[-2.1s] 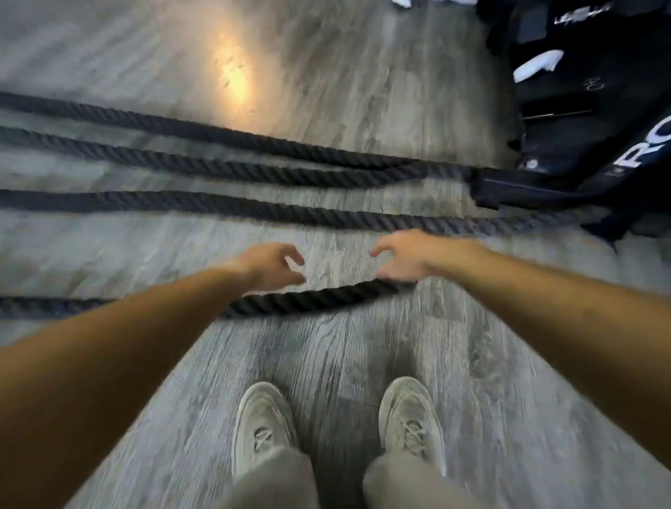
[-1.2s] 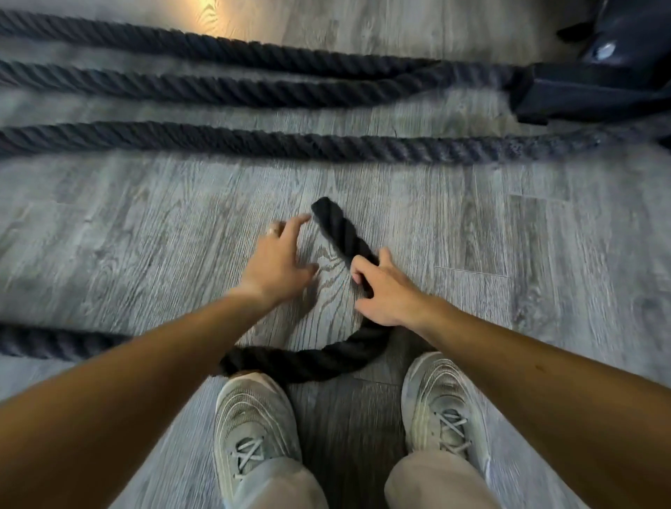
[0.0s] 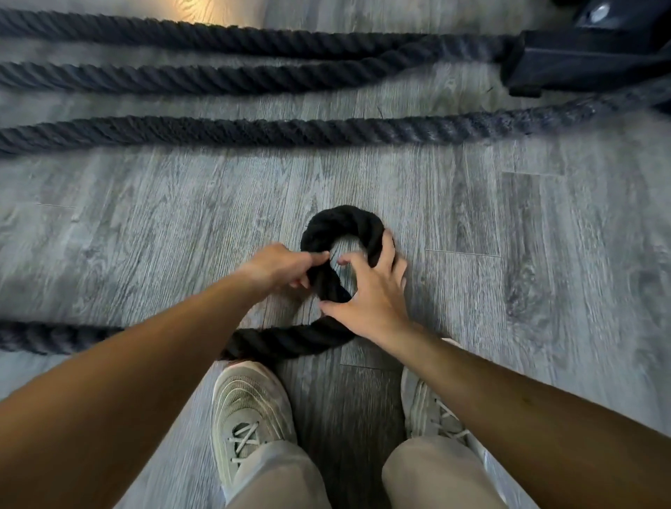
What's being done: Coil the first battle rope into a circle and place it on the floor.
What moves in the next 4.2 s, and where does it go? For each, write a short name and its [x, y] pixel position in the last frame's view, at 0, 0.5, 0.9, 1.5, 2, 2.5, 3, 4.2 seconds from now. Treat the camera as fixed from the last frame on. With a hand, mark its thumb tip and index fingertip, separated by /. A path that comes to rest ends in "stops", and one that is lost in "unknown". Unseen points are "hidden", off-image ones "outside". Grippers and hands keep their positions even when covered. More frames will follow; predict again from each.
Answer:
thick black battle rope: [327, 285] [334, 274] [331, 282] [323, 286] [342, 299] [364, 267] [343, 298] [354, 301]
left hand: [327, 244]/[303, 270] [309, 232]/[300, 205] [309, 263]/[269, 254] [323, 230]/[316, 193] [308, 260]/[283, 258] [311, 248]/[290, 236] [305, 246]/[299, 195] [329, 265]/[279, 230]
right hand: [320, 306]/[339, 267] [348, 288]/[346, 257] [358, 273]/[393, 242] [341, 265]/[394, 251] [338, 245]/[384, 202] [350, 279]/[413, 247] [357, 259]/[385, 205] [365, 224]/[399, 188]

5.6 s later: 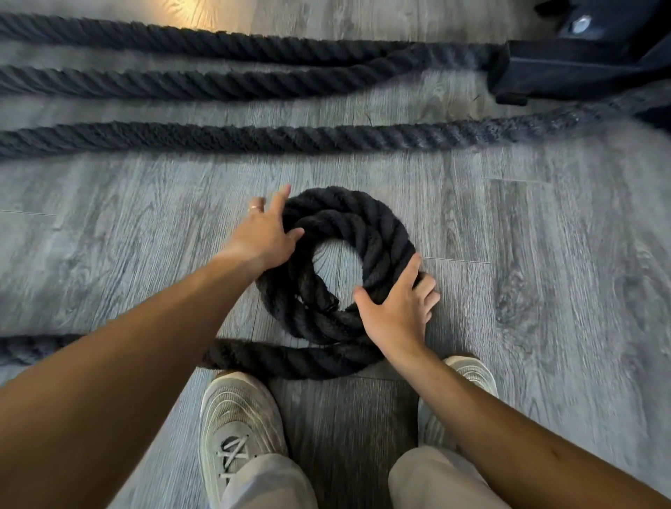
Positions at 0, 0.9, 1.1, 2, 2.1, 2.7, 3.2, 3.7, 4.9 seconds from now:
thick black battle rope: [330, 320] [327, 314] [325, 314] [333, 291] [325, 301] [331, 288] [331, 277] [332, 277] [322, 288]
left hand: [301, 229]/[282, 195] [266, 233]/[253, 209] [264, 238]/[244, 234] [297, 227]/[280, 187] [300, 226]/[284, 187] [290, 239]/[243, 232] [290, 255]/[243, 275] [287, 214]/[255, 179] [243, 244]/[228, 261]
right hand: [355, 286]/[419, 254] [376, 283]/[428, 261] [377, 268]/[419, 239] [369, 278]/[422, 228] [368, 279]/[412, 223] [371, 275]/[437, 255] [367, 210]/[416, 181] [354, 271]/[417, 234] [391, 234]/[427, 207]

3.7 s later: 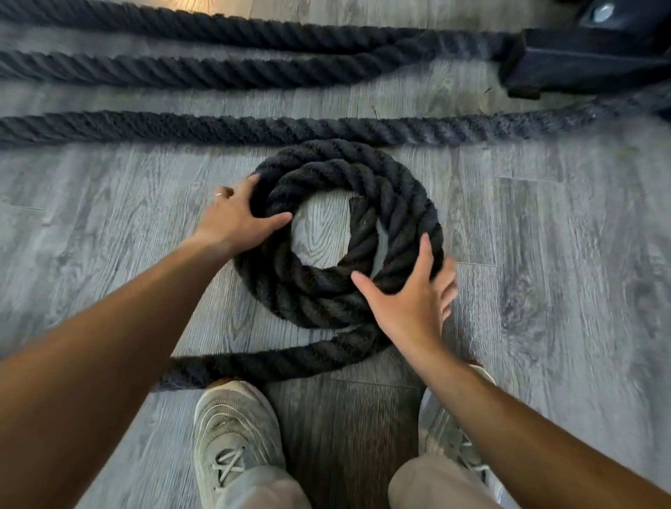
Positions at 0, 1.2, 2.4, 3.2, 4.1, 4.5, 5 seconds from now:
thick black battle rope: [333, 279] [322, 290] [325, 306] [323, 291] [329, 261] stops
left hand: [287, 213]/[253, 175] [240, 243]/[225, 261] [244, 274]/[218, 308] [252, 290]/[236, 302] [258, 293]/[225, 272] [226, 208]/[211, 195] [251, 290]/[223, 272]
right hand: [356, 275]/[423, 236] [396, 236]/[434, 207] [400, 196]/[425, 182] [417, 183]/[431, 179] [423, 189]/[437, 190] [421, 280]/[453, 261] [432, 191]/[434, 196]

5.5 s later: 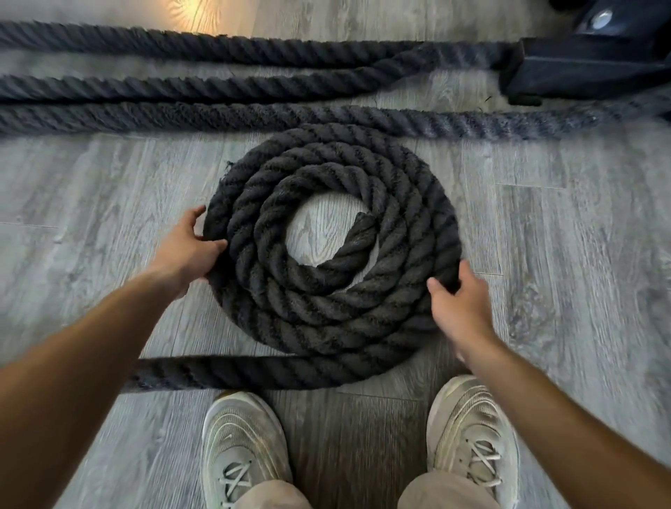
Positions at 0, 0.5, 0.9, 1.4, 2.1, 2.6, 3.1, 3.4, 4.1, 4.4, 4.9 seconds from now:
thick black battle rope: [331, 275] [332, 279] [330, 274] [329, 279] [328, 281] [330, 279] [332, 286] [334, 287] [327, 280] [326, 277] [320, 245]
left hand: [227, 245]/[209, 212] [228, 260]/[195, 245] [217, 239]/[199, 223] [223, 251]/[193, 238] [255, 303]/[212, 287] [217, 241]/[200, 228] [241, 283]/[193, 263] [223, 224]/[196, 202] [209, 237]/[175, 212] [211, 231]/[186, 203] [219, 259]/[202, 234]
right hand: [429, 272]/[450, 251] [436, 254]/[457, 242] [428, 277]/[458, 253] [435, 271]/[461, 251] [452, 206]/[463, 207] [422, 296]/[460, 273] [452, 237]/[471, 228] [431, 307]/[472, 288] [429, 276]/[471, 254] [425, 301]/[469, 274] [451, 240]/[483, 228]

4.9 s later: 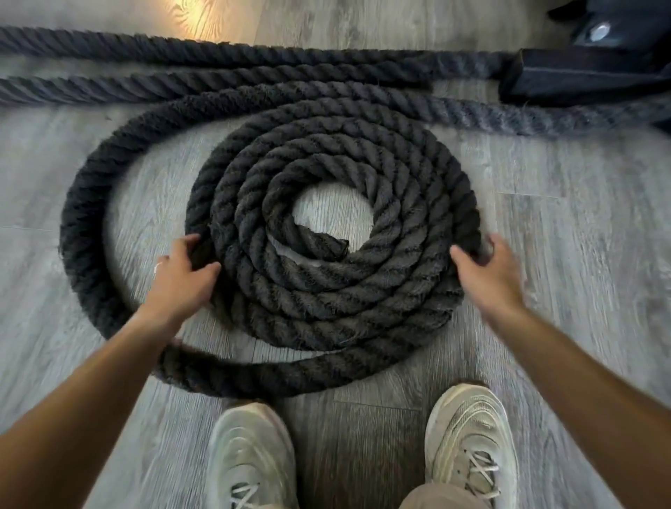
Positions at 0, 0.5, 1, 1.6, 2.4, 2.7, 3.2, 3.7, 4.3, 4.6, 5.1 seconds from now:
thick black battle rope: [320, 252] [326, 242] [346, 239] [366, 238] [358, 243] [381, 258] [381, 265] [433, 278] [447, 274] [480, 270] [501, 281]
left hand: [218, 265]/[201, 240] [235, 258]/[191, 216] [261, 229]/[229, 203] [325, 287]/[283, 286] [329, 321]/[358, 247] [431, 366]/[425, 280] [355, 300]/[425, 235] [499, 366]/[535, 295] [539, 301]/[570, 262] [634, 319]/[650, 275] [630, 302]/[651, 268]
right hand: [451, 248]/[482, 236] [446, 272]/[467, 257] [484, 299]/[492, 302] [535, 246]/[540, 250] [477, 312]/[524, 313] [583, 300]/[582, 317] [556, 314]/[630, 327] outside outside outside outside

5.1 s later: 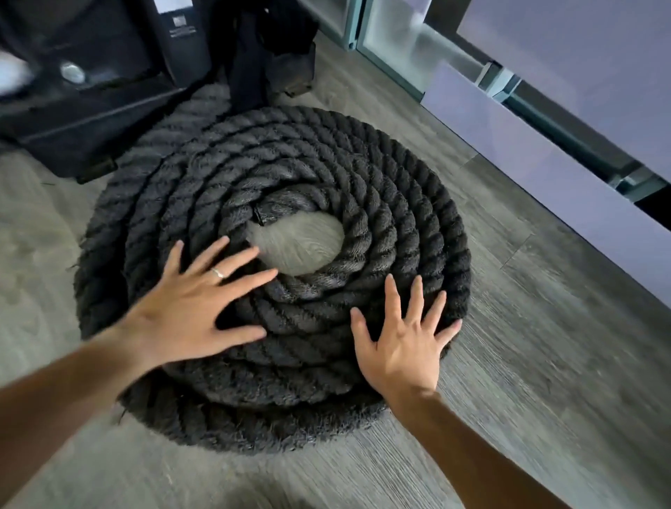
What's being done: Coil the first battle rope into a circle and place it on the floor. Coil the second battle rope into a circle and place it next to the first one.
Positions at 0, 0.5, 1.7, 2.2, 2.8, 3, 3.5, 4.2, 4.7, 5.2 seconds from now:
thick black battle rope: [283, 289] [315, 233] [337, 147] stops
left hand: [269, 321]/[276, 267] [371, 256]/[355, 214] outside outside outside outside outside outside outside outside
right hand: [359, 308]/[395, 275] [426, 223]/[456, 208] [75, 220]/[92, 194] outside outside outside outside outside outside outside

